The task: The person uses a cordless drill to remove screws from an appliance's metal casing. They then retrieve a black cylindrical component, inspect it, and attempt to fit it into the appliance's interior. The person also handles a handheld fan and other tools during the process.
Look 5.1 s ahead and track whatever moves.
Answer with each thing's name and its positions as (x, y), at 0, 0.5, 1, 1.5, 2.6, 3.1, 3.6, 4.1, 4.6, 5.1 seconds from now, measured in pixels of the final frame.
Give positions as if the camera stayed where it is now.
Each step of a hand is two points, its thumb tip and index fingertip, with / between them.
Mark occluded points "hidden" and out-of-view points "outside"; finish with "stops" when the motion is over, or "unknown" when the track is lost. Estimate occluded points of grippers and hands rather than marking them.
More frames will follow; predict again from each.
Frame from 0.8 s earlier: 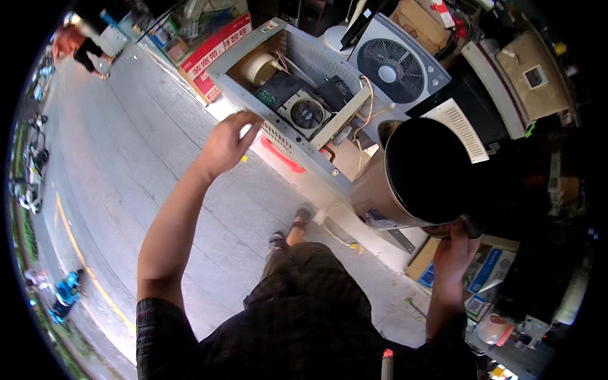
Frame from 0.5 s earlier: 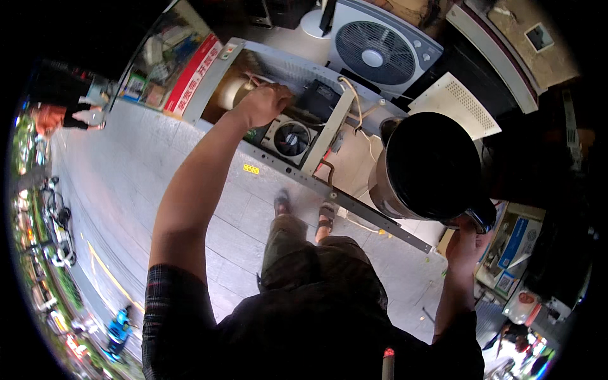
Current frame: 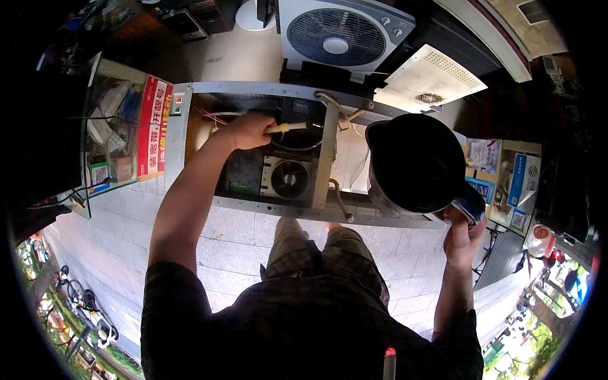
steel electric kettle with black lid: (415, 166) (349, 140) (299, 136) (308, 136) (310, 137) (308, 138) (307, 139) (312, 137) (356, 127) (477, 188)
beige rubber hose: (285, 127) (246, 128) (244, 136) (261, 137) (271, 139) (272, 140) (276, 143) (275, 143) (266, 136) hidden
left hand: (266, 140)/(273, 124) (251, 138)/(255, 122) (250, 142)/(251, 127) (266, 144)/(267, 133) (277, 144)/(276, 136) (278, 146)/(277, 136) (280, 147)/(279, 140) (280, 146)/(279, 139) (273, 143)/(273, 129) (239, 128)/(238, 118)
right hand: (453, 212)/(457, 195) (412, 175)/(414, 163) (368, 152)/(376, 129) (367, 155)/(373, 124) (365, 151)/(370, 118) (368, 150)/(370, 123) (367, 150)/(366, 119) (374, 148)/(373, 118) (418, 164)/(419, 140) (488, 236)/(489, 229)

